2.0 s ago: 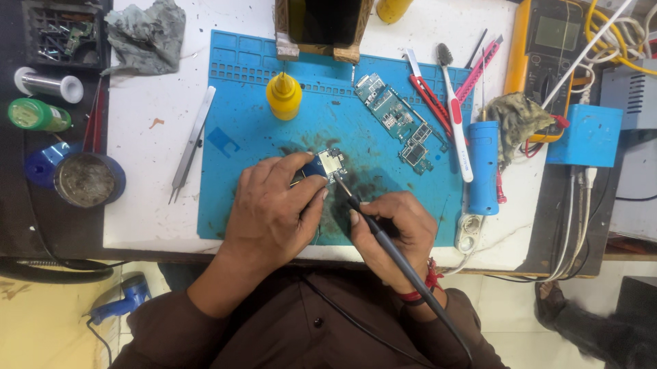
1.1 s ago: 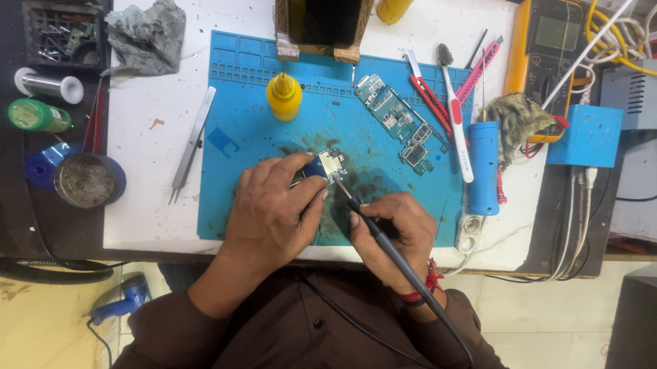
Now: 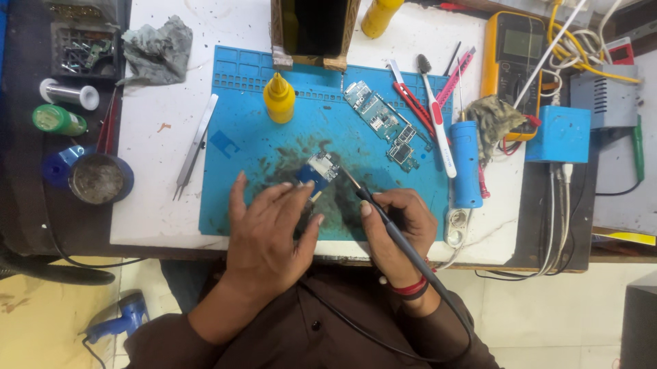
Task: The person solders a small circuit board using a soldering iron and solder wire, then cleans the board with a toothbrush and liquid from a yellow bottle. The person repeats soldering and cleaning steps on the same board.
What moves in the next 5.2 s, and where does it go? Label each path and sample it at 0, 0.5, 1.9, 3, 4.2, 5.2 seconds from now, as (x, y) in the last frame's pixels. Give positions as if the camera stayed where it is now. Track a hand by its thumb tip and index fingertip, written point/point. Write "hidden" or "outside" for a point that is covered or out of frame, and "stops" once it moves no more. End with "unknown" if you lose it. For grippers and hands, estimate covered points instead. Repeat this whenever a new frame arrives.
grey soldering iron: (396, 236) (404, 233) (380, 226) (371, 229) stops
small blue circuit board: (311, 180) (319, 197) (320, 183) (321, 182) hidden (321, 182)
left hand: (317, 219)/(310, 184) (316, 191)/(325, 150) (307, 187)/(309, 170) (309, 189)/(311, 173) unknown
right hand: (367, 205)/(377, 199) (378, 202)/(386, 197) (349, 202)/(356, 195) (340, 202)/(350, 194) stops

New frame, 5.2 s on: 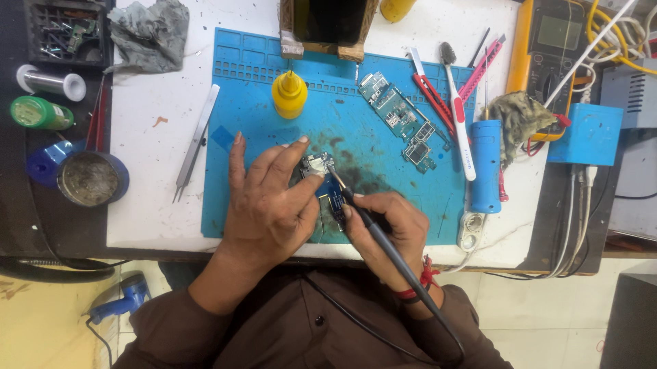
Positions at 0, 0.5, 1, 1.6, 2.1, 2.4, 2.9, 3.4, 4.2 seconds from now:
grey soldering iron: (381, 239) (379, 241) (378, 240) (381, 239) (381, 238) (383, 237) (392, 239) (426, 239) (402, 240)
left hand: (314, 195)/(317, 179) (313, 196)/(318, 178) (313, 196)/(317, 177) (313, 197)/(318, 179) (313, 196)/(318, 178) (312, 197)/(318, 179) (314, 188)/(311, 165) (310, 181)/(321, 156) (322, 196)/(324, 166)
right hand: (347, 210)/(357, 200) (349, 209)/(359, 200) (347, 209)/(358, 200) (350, 209)/(361, 200) (349, 208)/(361, 199) (352, 205)/(363, 197) (359, 203)/(370, 196) (392, 204)/(398, 195) (370, 214)/(377, 202)

